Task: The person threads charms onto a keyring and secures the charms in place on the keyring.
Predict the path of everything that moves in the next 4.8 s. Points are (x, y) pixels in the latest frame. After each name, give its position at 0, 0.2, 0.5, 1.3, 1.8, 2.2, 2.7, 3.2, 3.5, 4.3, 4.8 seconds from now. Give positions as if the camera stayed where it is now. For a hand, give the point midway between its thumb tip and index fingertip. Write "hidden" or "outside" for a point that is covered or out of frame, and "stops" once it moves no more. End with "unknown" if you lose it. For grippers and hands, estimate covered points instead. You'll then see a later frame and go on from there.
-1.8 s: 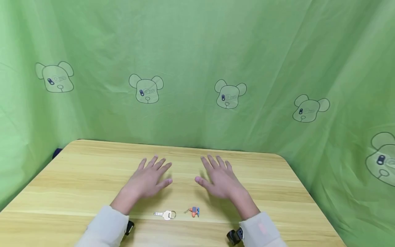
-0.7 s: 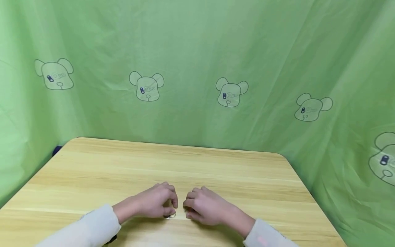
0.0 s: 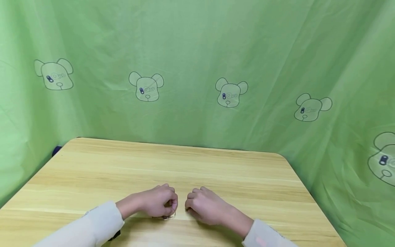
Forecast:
silver key on a keyring: (167, 217) (166, 216) (168, 212) (176, 186) (179, 173) (185, 165) (187, 159) (186, 158) (188, 159) stops
small orange and blue charm: hidden hidden hidden (194, 192) (194, 179) (195, 168) (200, 164) stops
left hand: (182, 210) (183, 208) (183, 202) (186, 181) (191, 165) (194, 158) (196, 153) (195, 152) (196, 152) (199, 154) (200, 154)
right hand: (198, 209) (198, 208) (200, 205) (200, 185) (200, 170) (201, 161) (207, 156) stops

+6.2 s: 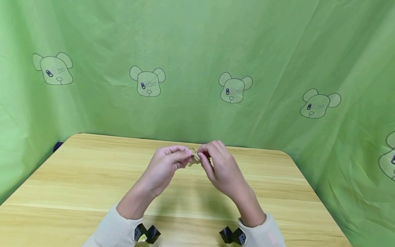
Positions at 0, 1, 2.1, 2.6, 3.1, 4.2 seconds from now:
silver key on a keyring: (194, 157) (188, 161) (194, 159) (189, 162) (190, 165) (191, 160)

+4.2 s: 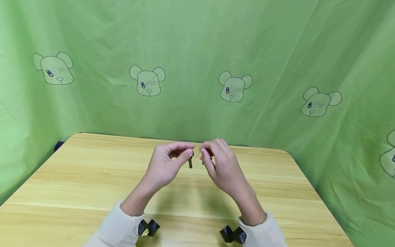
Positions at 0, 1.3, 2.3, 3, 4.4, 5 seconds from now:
left hand: (204, 149) (206, 158) (206, 159) (205, 161) (199, 153) (199, 150)

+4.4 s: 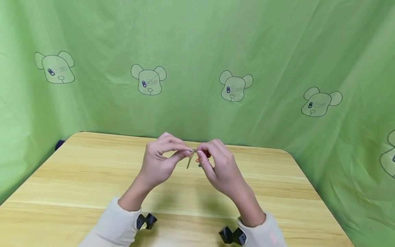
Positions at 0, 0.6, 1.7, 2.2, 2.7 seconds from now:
silver key on a keyring: (191, 157) (190, 156) (189, 157) (185, 175) (185, 190)
small orange and blue charm: (200, 161) (199, 161) (201, 165) (199, 184) (199, 195)
left hand: (200, 152) (199, 149) (200, 148) (195, 168) (195, 181)
right hand: (207, 152) (205, 153) (206, 161) (204, 178) (205, 188)

